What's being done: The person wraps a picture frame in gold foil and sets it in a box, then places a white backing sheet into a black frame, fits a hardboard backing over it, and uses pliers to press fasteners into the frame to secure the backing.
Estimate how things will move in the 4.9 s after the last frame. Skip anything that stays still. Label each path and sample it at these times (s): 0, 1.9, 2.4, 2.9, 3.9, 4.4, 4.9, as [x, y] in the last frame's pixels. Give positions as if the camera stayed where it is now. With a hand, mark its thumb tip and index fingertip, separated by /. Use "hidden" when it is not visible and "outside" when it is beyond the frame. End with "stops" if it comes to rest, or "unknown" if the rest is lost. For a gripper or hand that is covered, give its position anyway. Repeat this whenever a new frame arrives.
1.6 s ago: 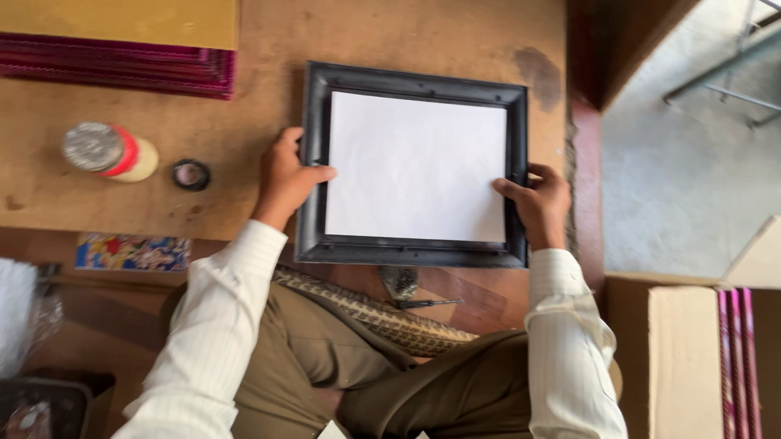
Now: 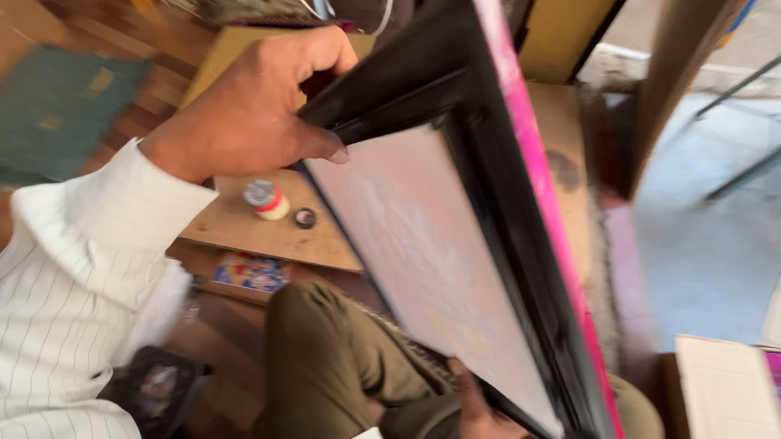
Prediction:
black-backed pink and gold picture frame: [445, 250] [393, 357] [500, 227] [471, 251] stops
left hand: [328, 164]/[329, 112] [213, 306]/[153, 283] [367, 216]/[350, 182] [398, 244]/[380, 216] stops

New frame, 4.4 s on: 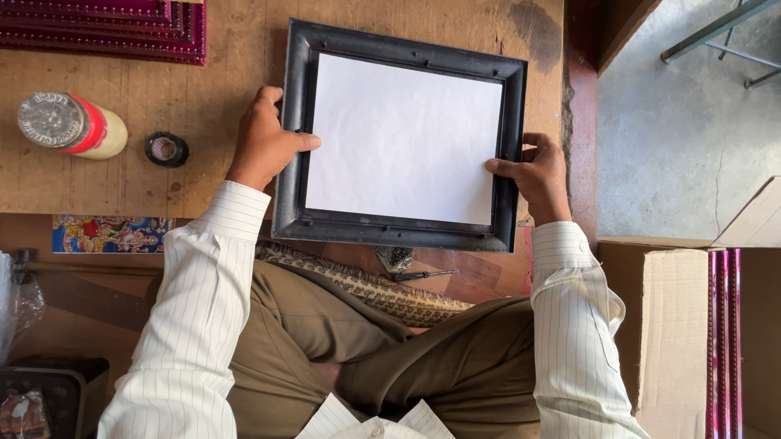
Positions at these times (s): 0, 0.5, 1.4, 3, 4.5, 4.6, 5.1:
black-backed pink and gold picture frame: [404, 138] [400, 137] [406, 136] [366, 340] [418, 171] [410, 153] [395, 142]
left hand: [316, 141]/[282, 93] [313, 141]/[282, 96] [316, 136]/[297, 102] [123, 407]/[5, 428] [276, 184]/[234, 146] [296, 157]/[257, 114] [319, 141]/[284, 106]
right hand: [490, 165]/[518, 140] [489, 166]/[515, 139] [490, 162]/[517, 138] [534, 389]/[540, 376] [510, 213]/[571, 177] [499, 180]/[550, 140] [471, 158]/[502, 130]

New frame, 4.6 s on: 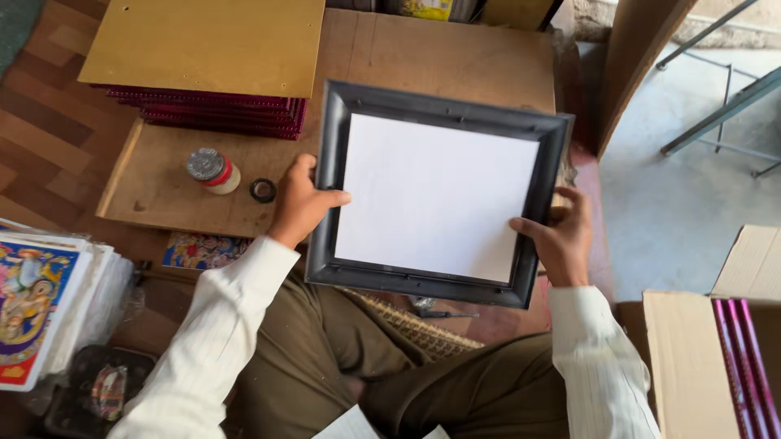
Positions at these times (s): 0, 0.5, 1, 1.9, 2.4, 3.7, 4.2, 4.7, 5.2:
tan hardboard backing: [205, 41] [205, 41] [205, 41] [205, 41] [192, 25] [448, 194] [434, 186] [405, 185] [407, 185]
left hand: [347, 196]/[321, 165] [364, 197]/[340, 171] [365, 195]/[337, 166] [335, 144]/[325, 138] [293, 78]/[303, 86] [406, 281]/[418, 267] [339, 182]/[333, 175] [354, 201]/[346, 186] [354, 210]/[344, 190]
right hand: [514, 220]/[556, 187] [493, 212]/[521, 190] [494, 209]/[522, 187] [515, 189]/[539, 178] [546, 189]/[555, 184] [571, 225]/[556, 220] [559, 209]/[544, 202] [542, 209]/[530, 201] [517, 223]/[520, 229]

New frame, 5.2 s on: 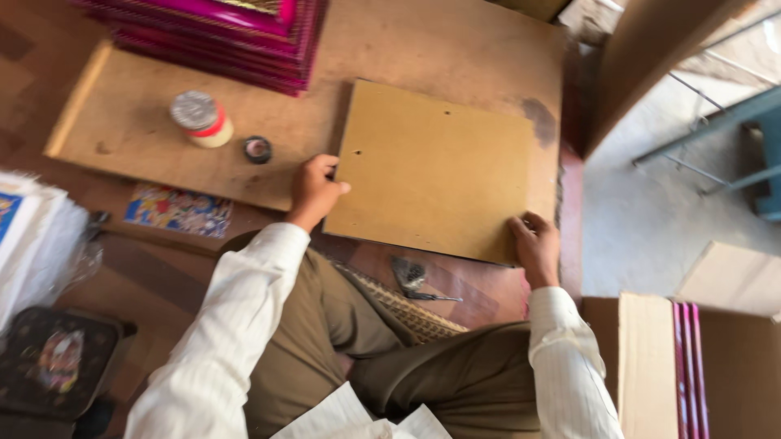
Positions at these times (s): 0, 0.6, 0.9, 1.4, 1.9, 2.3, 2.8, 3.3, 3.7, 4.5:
left hand: [347, 185]/[337, 161] [341, 186]/[333, 162] [346, 163]/[327, 159] [344, 172]/[331, 168] [344, 171]/[331, 166] [342, 171]/[330, 167] [344, 172]/[330, 166] [349, 171]/[335, 167] [361, 168]/[347, 163] [355, 173]/[336, 171]
right hand: [513, 219]/[514, 225] [504, 224]/[521, 218] [513, 204]/[517, 210] [504, 213]/[513, 211] [504, 214]/[512, 208] [505, 211]/[512, 206] [430, 268]/[446, 234] [442, 260]/[430, 237] [443, 259]/[440, 242] [446, 272]/[442, 253]

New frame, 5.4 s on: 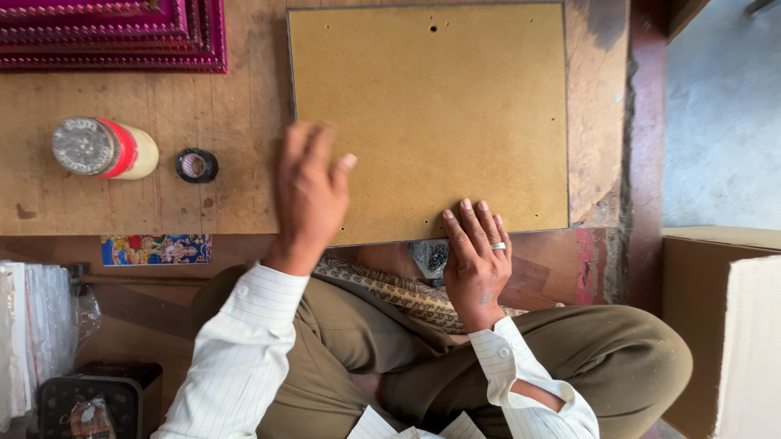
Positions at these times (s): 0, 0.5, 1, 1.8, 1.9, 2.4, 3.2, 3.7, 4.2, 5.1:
left hand: [349, 158]/[330, 131] [414, 195]/[425, 181] [416, 192]/[425, 178] [417, 192]/[425, 173] [417, 191]/[425, 172] [419, 189]/[427, 170] [422, 188]/[430, 168] stops
right hand: [460, 234]/[448, 210] [458, 234]/[460, 209] [438, 248]/[435, 243] [433, 247]/[432, 239] [432, 245]/[431, 241] [445, 238]/[442, 233] [462, 231]/[459, 224] [458, 241]/[459, 233] [440, 223]/[436, 214] [456, 235]/[454, 228]

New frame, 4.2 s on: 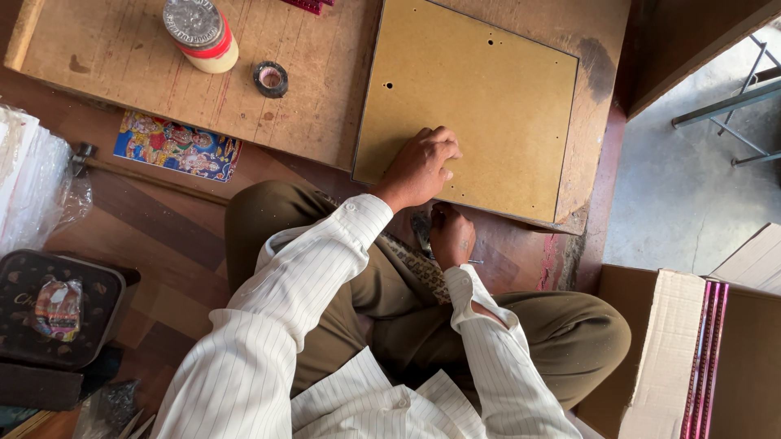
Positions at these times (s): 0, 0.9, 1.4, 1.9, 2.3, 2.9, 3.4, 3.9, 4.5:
small black screw: [455, 220] [459, 209] [469, 189] [462, 185] [451, 183] [456, 189] hidden hidden [454, 188]
right hand: [437, 214]/[434, 206] [463, 215]/[463, 209] [468, 192]/[471, 184] [465, 185]/[466, 180] [457, 186]/[457, 181] [460, 194]/[460, 185] [452, 203]/[456, 186] [453, 202]/[456, 188] [460, 193]/[460, 185]

